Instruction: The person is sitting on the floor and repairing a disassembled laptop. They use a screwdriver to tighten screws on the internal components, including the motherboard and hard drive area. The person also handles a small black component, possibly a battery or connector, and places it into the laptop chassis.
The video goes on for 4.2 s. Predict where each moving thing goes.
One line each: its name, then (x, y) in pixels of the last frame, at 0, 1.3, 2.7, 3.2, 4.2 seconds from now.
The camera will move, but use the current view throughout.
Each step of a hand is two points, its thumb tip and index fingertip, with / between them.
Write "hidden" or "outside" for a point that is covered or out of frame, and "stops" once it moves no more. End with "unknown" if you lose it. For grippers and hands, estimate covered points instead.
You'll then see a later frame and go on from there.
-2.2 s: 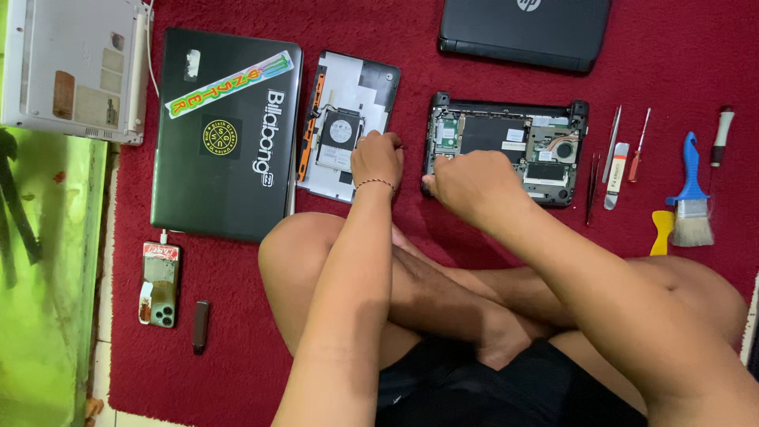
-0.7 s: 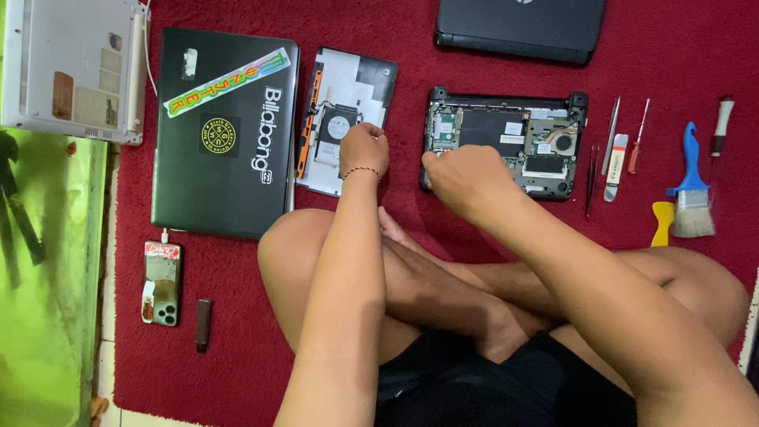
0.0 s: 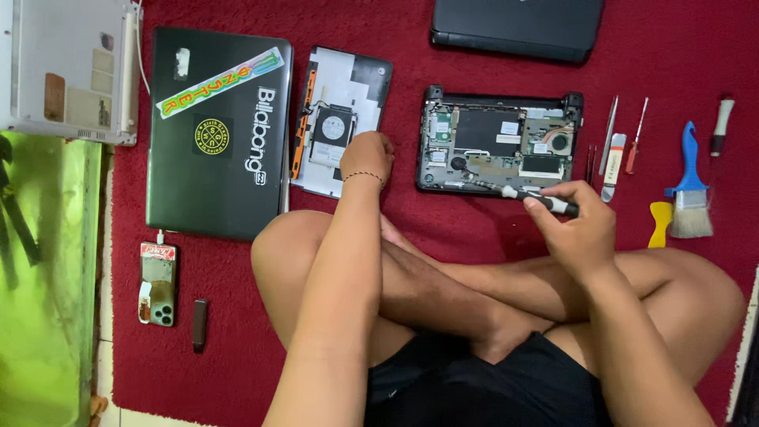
black and white precision screwdriver: (528, 197) (541, 183) (504, 182) (499, 182) (473, 175)
left hand: (389, 157)/(392, 155) (471, 162)/(474, 171) (451, 192)/(457, 184) (453, 191)/(459, 184) (470, 185)/(487, 115)
right hand: (531, 201)/(546, 190) (548, 181)/(570, 177) (503, 186)/(515, 177) (499, 183)/(511, 175) (476, 182)/(488, 158)

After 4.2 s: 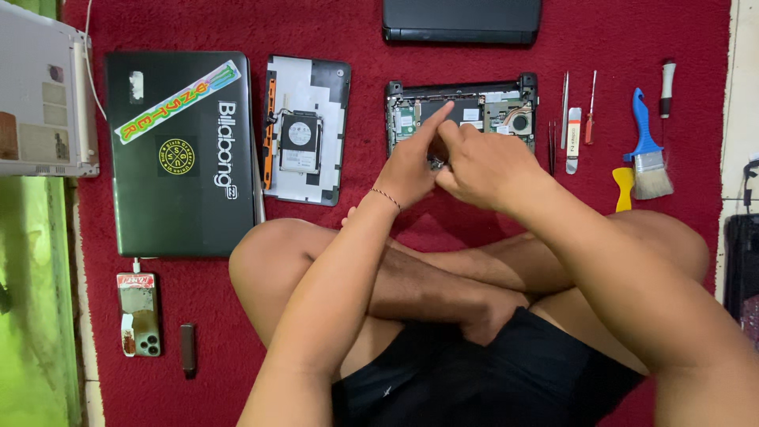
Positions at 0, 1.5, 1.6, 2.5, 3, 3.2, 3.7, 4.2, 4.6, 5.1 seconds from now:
black and white precision screwdriver: (440, 163) hidden (448, 167) (448, 167) (480, 166) (525, 160) (534, 162) (526, 167) stops
left hand: (440, 173)/(445, 103) (410, 143)/(426, 111) (359, 130)/(366, 110) (356, 138)/(353, 138) (389, 127)/(391, 121) (432, 149)/(435, 139) (455, 163)/(450, 150) (465, 165)/(454, 149) (462, 164)/(459, 143) (461, 153)/(467, 149)
right hand: (444, 168)/(453, 145) (451, 163)/(467, 161) (451, 171)/(468, 160) (454, 174)/(461, 160) (475, 172)/(493, 162) (524, 165)/(537, 153) (542, 163)/(555, 160) (531, 168)/(546, 162) stops

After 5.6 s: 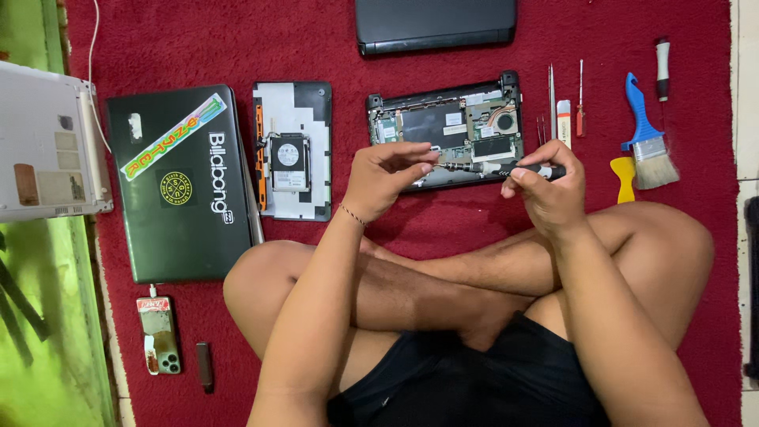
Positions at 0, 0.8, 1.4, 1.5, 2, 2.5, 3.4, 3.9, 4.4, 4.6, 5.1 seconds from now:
black and white precision screwdriver: (505, 170) (508, 170) (517, 169) (516, 169) (511, 170) (508, 171) (482, 169) (479, 162) (475, 165) hidden hidden
left hand: (434, 170)/(433, 144) (435, 175)/(433, 142) (432, 203)/(449, 175) (437, 206)/(457, 175) (446, 206)/(465, 173) (446, 208)/(465, 172) (476, 190)/(474, 120) (495, 169)/(497, 119) (489, 172)/(501, 119) (491, 171)/(480, 110) (499, 178)/(494, 120)
right hand: (511, 170)/(525, 163) (510, 170)/(526, 163) (524, 175)/(536, 161) (524, 174)/(535, 162) (515, 174)/(525, 162) (511, 175)/(521, 165) (476, 174)/(492, 147) (489, 161)/(503, 156) (490, 159)/(500, 141) (488, 164)/(496, 147) (488, 153)/(504, 147)

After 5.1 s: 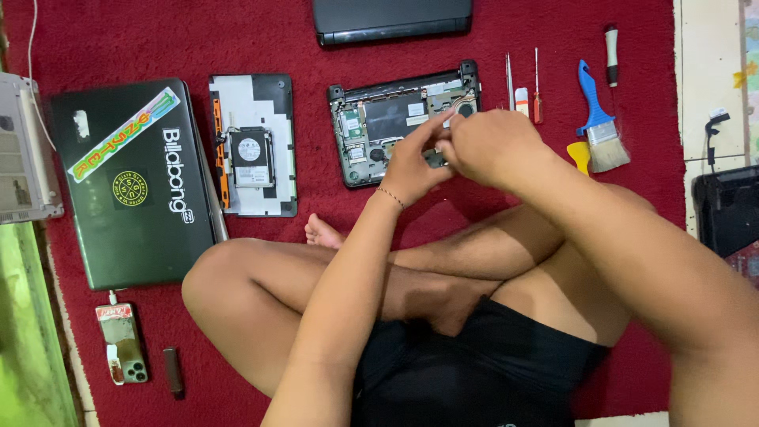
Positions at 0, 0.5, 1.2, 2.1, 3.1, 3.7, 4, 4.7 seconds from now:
left hand: (464, 165)/(455, 106) (431, 181)/(433, 143) (431, 179)/(434, 142) (309, 148)/(314, 144) (297, 135)/(301, 135) (391, 162)/(397, 151) (417, 176)/(420, 171) (418, 165)/(412, 151)
right hand: (450, 140)/(466, 134) (449, 157)/(466, 146) (450, 164)/(462, 152) (494, 150)/(507, 154) (488, 148)/(503, 150) (495, 150)/(503, 144) (493, 159)/(506, 155) (497, 154)/(509, 148)

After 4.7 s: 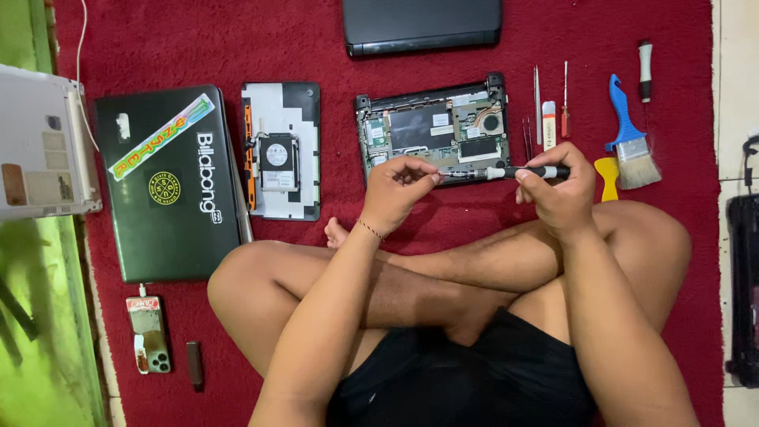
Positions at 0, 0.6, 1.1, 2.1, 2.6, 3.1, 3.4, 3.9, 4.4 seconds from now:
black and white precision screwdriver: (508, 173) (509, 182) (515, 177) (513, 178) (511, 180) (550, 159) (556, 154) (545, 167) (536, 169)
left hand: (439, 177)/(434, 163) (445, 195)/(447, 184) (442, 186)/(445, 173) (442, 183)/(443, 166) (443, 189)/(445, 169) (459, 204)/(460, 175) (490, 217)/(492, 182) (490, 204)/(500, 173) (491, 200)/(499, 167)
right hand: (520, 168)/(532, 162) (514, 181)/(526, 169) (529, 174)/(542, 164) (530, 174)/(543, 167) (523, 177)/(538, 171) (562, 156)/(576, 150) (565, 157)/(571, 145) (551, 169)/(559, 162) (539, 178)/(546, 156)

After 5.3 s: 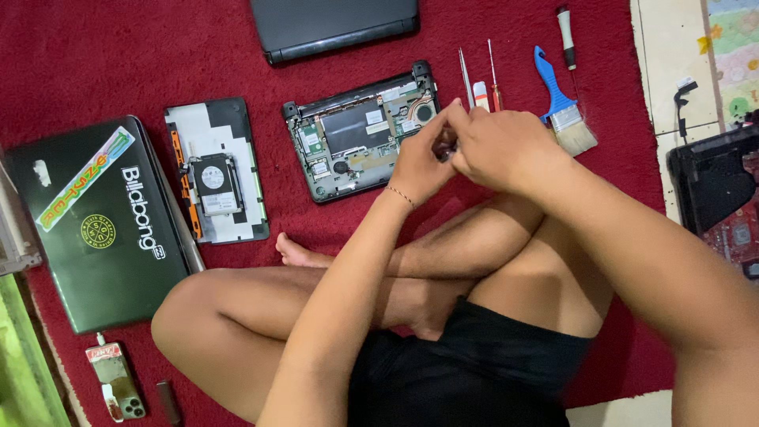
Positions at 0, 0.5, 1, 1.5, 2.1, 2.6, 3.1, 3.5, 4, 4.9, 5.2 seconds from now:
black and white precision screwdriver: (448, 145) (444, 142) hidden hidden (454, 182) (460, 180) (460, 183) (455, 189) (488, 187) (521, 126) (511, 107)
open laptop chassis with exposed motherboard: (365, 134) (365, 134) (366, 135) (368, 154) (367, 159) stops
left hand: (465, 156)/(458, 107) (459, 158)/(458, 98) (407, 186)/(392, 141) (395, 170)/(393, 157) (399, 186)/(413, 162) (402, 189)/(413, 166) (423, 211)/(438, 178) (431, 217)/(442, 185) (426, 222)/(442, 187) (246, 204)/(232, 191) (230, 192)/(215, 177)
right hand: (458, 148)/(459, 111) (454, 153)/(459, 111) (458, 154)/(476, 142) (462, 161)/(483, 151) (451, 195)/(467, 166) (461, 189)/(475, 164) (459, 188)/(475, 167) (459, 191)/(470, 178) (487, 192)/(496, 177) (515, 154)/(522, 138) (476, 163)/(483, 147)

